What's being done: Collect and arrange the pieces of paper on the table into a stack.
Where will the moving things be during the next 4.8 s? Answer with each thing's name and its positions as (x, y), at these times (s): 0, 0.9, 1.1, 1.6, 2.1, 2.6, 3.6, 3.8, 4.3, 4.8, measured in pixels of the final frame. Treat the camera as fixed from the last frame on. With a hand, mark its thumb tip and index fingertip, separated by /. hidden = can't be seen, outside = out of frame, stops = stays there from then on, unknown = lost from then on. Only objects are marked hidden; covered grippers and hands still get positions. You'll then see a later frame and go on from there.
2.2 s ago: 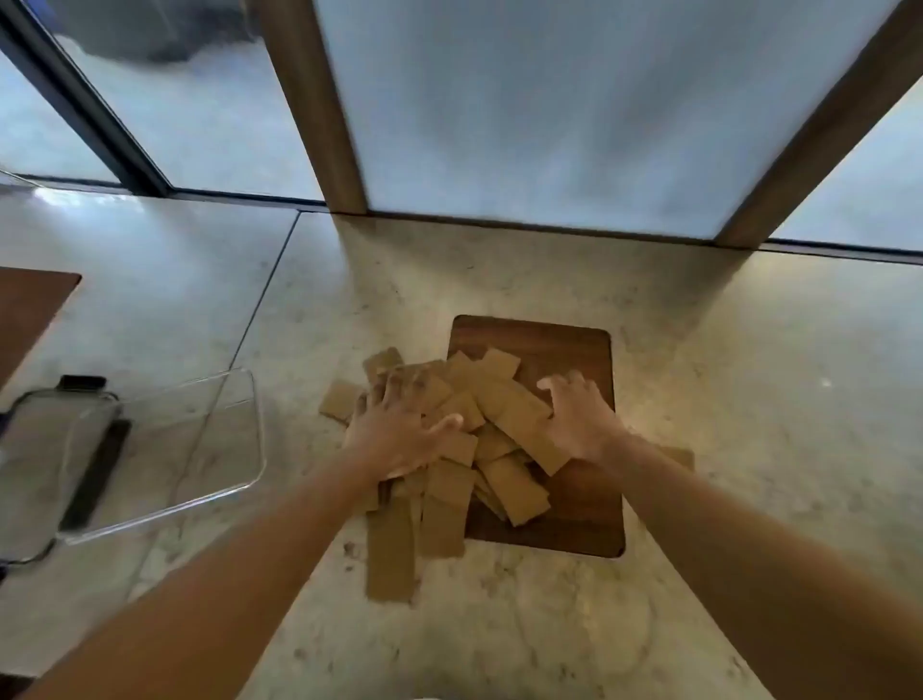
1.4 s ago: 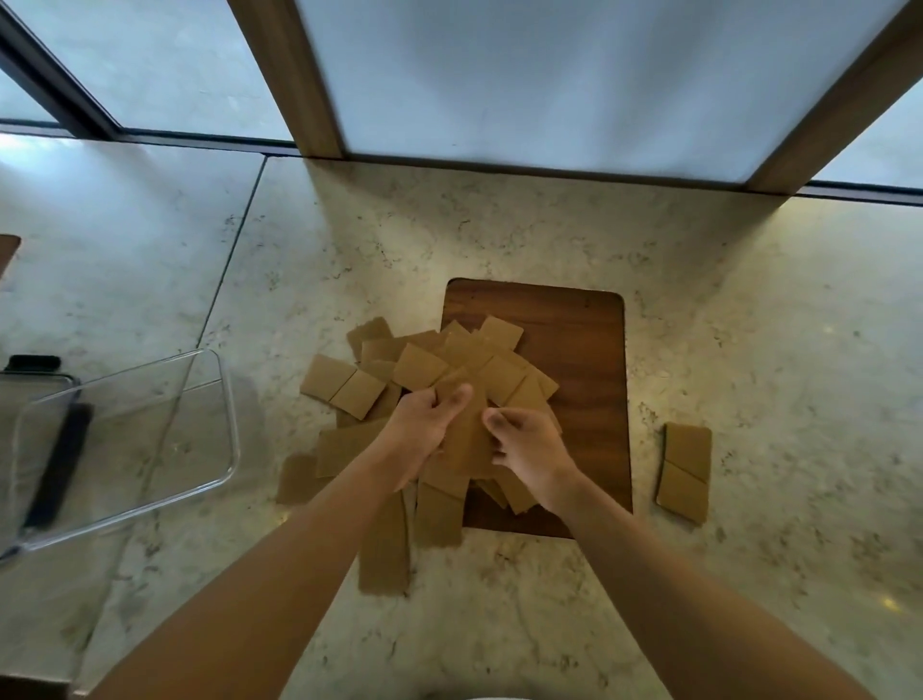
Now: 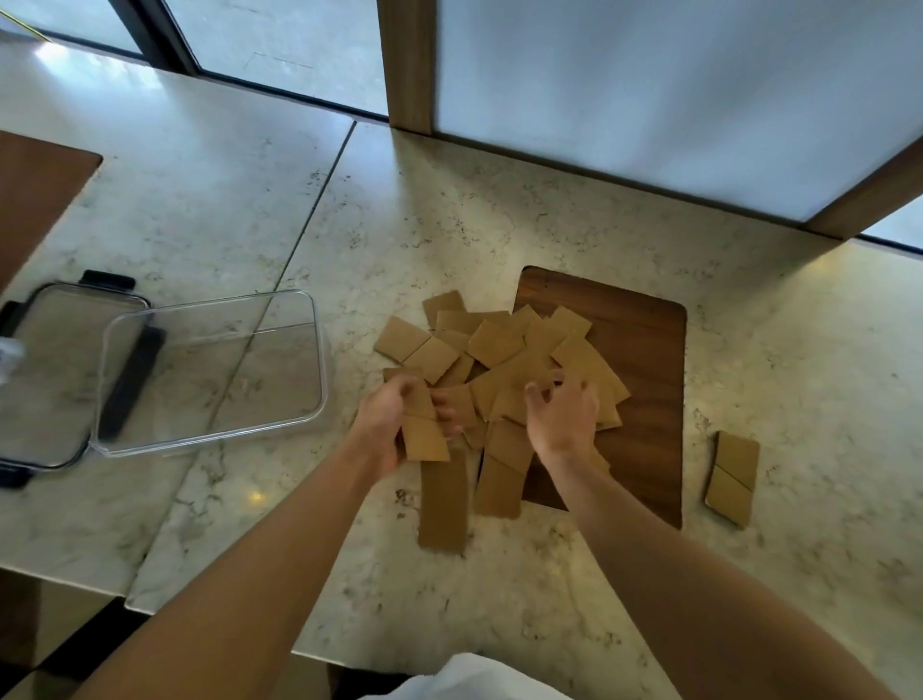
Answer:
stack of brown paper sleeves: (420, 421) (450, 403) (483, 413) (429, 425) (457, 423) (411, 429) (377, 466) (362, 471) (367, 476) (393, 479)
brown paper sleeve: (443, 505) (443, 505) (443, 505) (443, 505) (443, 505) (443, 505) (439, 501) (448, 492) (457, 489) (404, 480)
left hand: (413, 380)/(440, 387) (481, 363)/(475, 391) (499, 369)/(491, 389) (449, 382)/(447, 387) (501, 432)/(470, 402) (424, 405)/(417, 382) (366, 459)/(389, 457) (347, 465)/(389, 456) (393, 441)/(382, 429) (411, 444)/(403, 419)
right hand: (528, 381)/(548, 376) (560, 378)/(584, 359) (505, 395)/(505, 393) (500, 465)/(544, 429) (509, 440)/(495, 445) (492, 452)/(539, 437) (412, 495)/(477, 465) (419, 505)/(485, 457) (461, 465)/(465, 472) (426, 453)/(415, 462)

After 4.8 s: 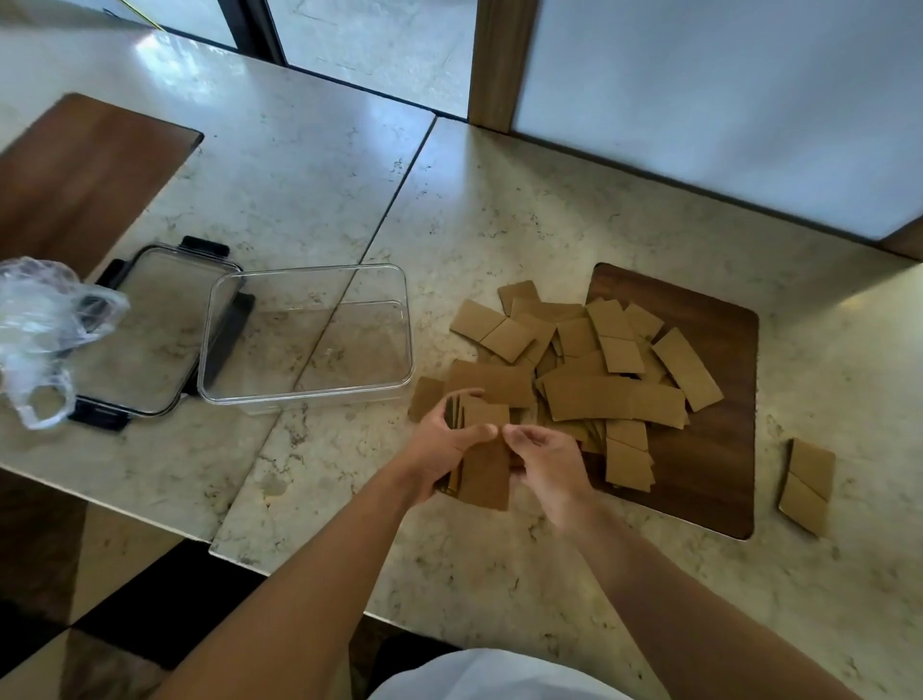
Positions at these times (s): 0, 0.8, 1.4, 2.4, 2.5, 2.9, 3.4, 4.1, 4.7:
stack of brown paper sleeves: (475, 452) (426, 449) (409, 455) (457, 363) (454, 358) (484, 349) (469, 363) (467, 408) (506, 404)
left hand: (496, 419)/(486, 396) (426, 386)/(443, 399) (423, 449)/(413, 425) (486, 354)/(468, 358) (486, 328)/(448, 333) (495, 343)/(467, 305) (501, 335)/(464, 324) (467, 360)/(453, 358) (510, 365)/(517, 384)
right hand: (507, 430)/(498, 437) (507, 407)/(498, 381) (470, 394)/(488, 365) (491, 318)/(503, 296) (501, 310)/(515, 301) (525, 321)/(524, 344) (535, 321)/(545, 321) (523, 369)/(549, 338) (509, 354)/(509, 331)

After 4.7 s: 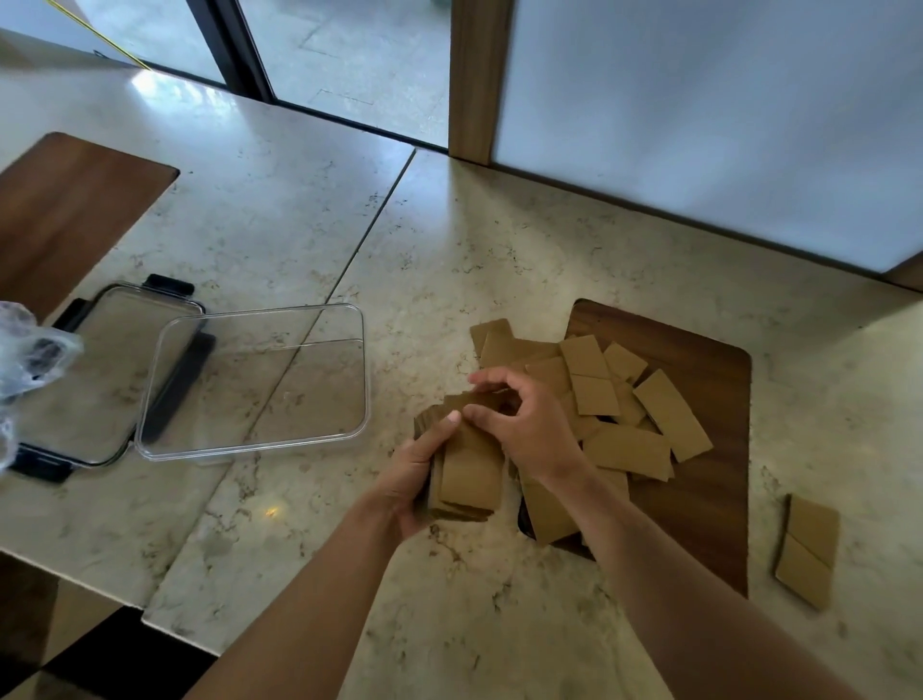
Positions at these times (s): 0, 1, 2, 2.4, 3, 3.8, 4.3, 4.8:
stack of brown paper sleeves: (463, 460) (500, 419) (580, 441) (523, 469) (530, 491) (463, 487) (493, 456) (566, 430)
left hand: (466, 419)/(480, 434) (494, 371)/(509, 368) (633, 415)/(592, 393) (561, 450)/(528, 427) (557, 470)/(521, 444) (495, 461)/(469, 437) (507, 430)/(501, 434) (592, 430)/(562, 378)
right hand: (465, 406)/(466, 380) (595, 375)/(607, 373) (651, 408)/(628, 416) (620, 465)/(632, 432) (561, 470)/(555, 464) (571, 439)/(593, 428) (519, 439)/(534, 467) (595, 435)/(577, 427)

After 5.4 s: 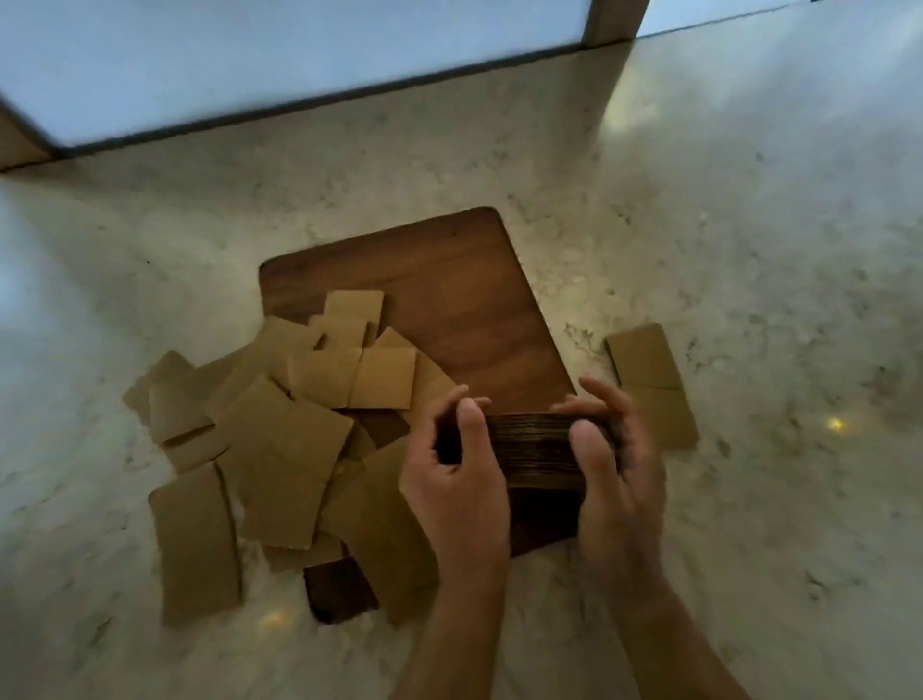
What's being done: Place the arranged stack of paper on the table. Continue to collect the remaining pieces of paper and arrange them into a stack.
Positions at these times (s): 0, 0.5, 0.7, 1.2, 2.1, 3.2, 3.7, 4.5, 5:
stack of brown paper sleeves: (531, 450) (527, 446) (529, 446) (506, 442) (655, 379) (669, 379) stops
left hand: (460, 403)/(469, 390) (466, 401)/(477, 378) (469, 403)/(490, 388) (449, 415)/(454, 368) (573, 327)/(628, 356) (632, 322)/(631, 364) (620, 311)/(650, 343) (377, 489)/(404, 501) (313, 514)/(344, 536)
right hand: (580, 427)/(584, 378) (588, 394)/(559, 402) (574, 389)/(551, 403) (514, 480)/(509, 417) (695, 377)/(674, 354) (732, 314)/(691, 392) (737, 310)/(723, 383) (487, 456)/(507, 440) (425, 447)/(448, 455)

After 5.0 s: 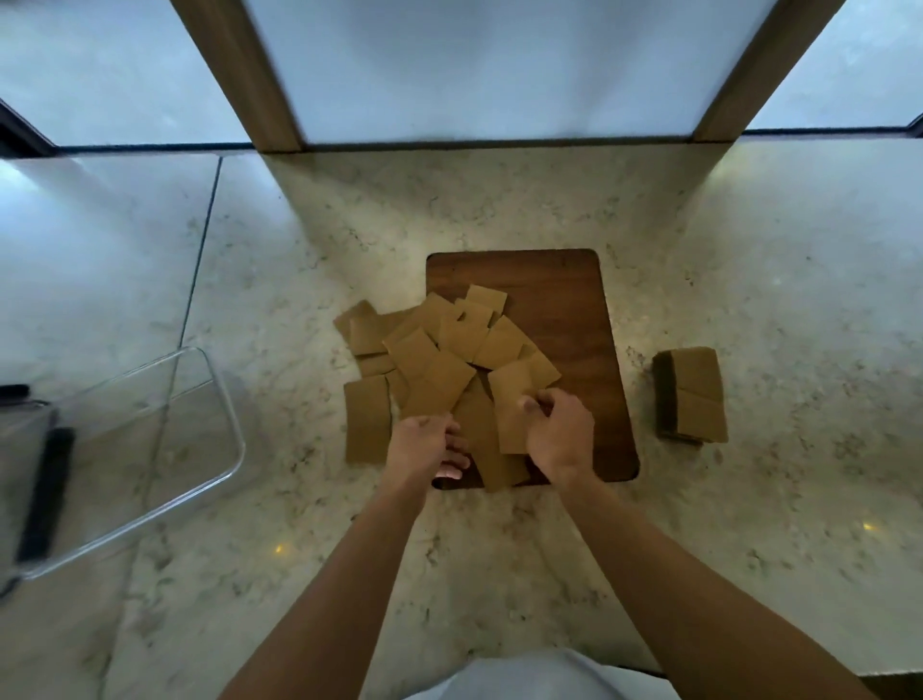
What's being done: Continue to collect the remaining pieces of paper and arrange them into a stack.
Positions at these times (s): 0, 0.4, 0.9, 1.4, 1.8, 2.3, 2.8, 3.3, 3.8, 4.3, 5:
stack of brown paper sleeves: (437, 390) (428, 435) (414, 442) (395, 447) (394, 435) (372, 440) (352, 410) (339, 396) (377, 387) (378, 361) (351, 352)
left hand: (444, 416)/(458, 435) (434, 423)/(446, 424) (425, 427)/(430, 426) (386, 425)/(419, 438) (410, 402)/(418, 423) (371, 415)/(383, 419) (367, 356)/(386, 412) (346, 389)/(372, 393) (390, 380)/(395, 369) (404, 329)/(396, 323) (359, 304)/(376, 331)
right hand: (521, 394)/(530, 405) (494, 415)/(519, 399) (535, 397)/(545, 394) (488, 426)/(516, 403) (490, 407)/(498, 386) (398, 395)/(454, 391) (453, 375)/(452, 356) (405, 362)/(422, 330) (456, 341)/(487, 321) (443, 338)/(439, 345) (421, 305)/(420, 283)

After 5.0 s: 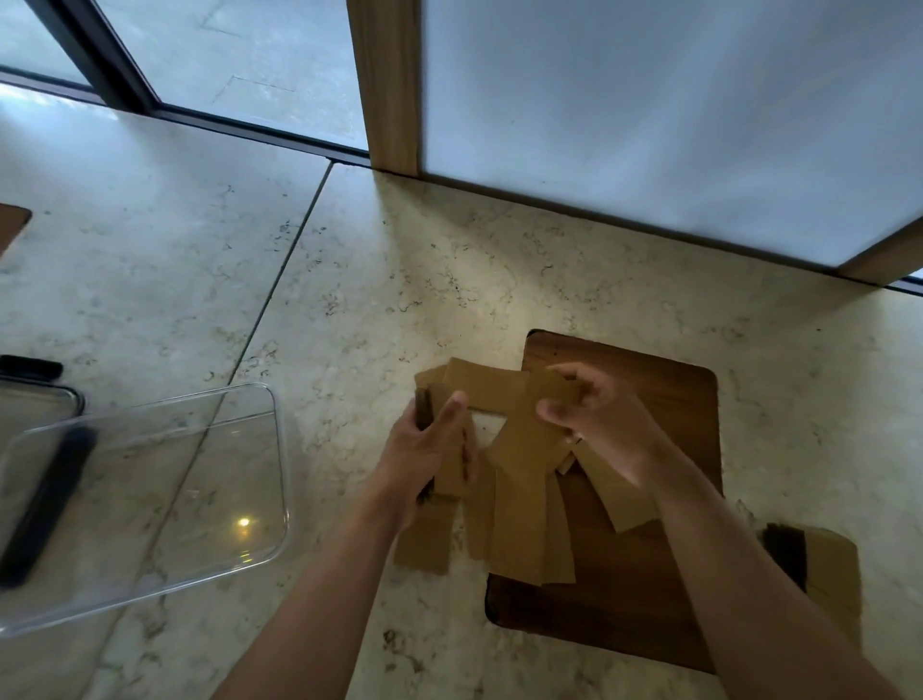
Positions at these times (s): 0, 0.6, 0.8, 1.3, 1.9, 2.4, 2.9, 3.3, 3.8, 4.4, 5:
stack of brown paper sleeves: (443, 440) (404, 442) (426, 435) (450, 453) (445, 460) (459, 477) (437, 447) (372, 454) (452, 443) (495, 448) (504, 475)
left hand: (471, 392)/(470, 416) (426, 412)/(426, 411) (446, 395)/(449, 408) (478, 432)/(463, 420) (471, 451)/(449, 429) (476, 449)/(481, 438) (443, 412)/(442, 387) (358, 406)/(352, 400) (468, 418)/(447, 383) (532, 424)/(504, 389) (536, 472)/(518, 410)
right hand: (537, 406)/(538, 377) (509, 379)/(529, 370) (540, 379)/(553, 380) (476, 456)/(478, 429) (561, 468)/(552, 398) (526, 440)/(524, 384) (476, 437)/(475, 414) (440, 399)/(477, 392) (512, 402)/(503, 422) (607, 387)/(611, 369) (601, 484)/(631, 461)

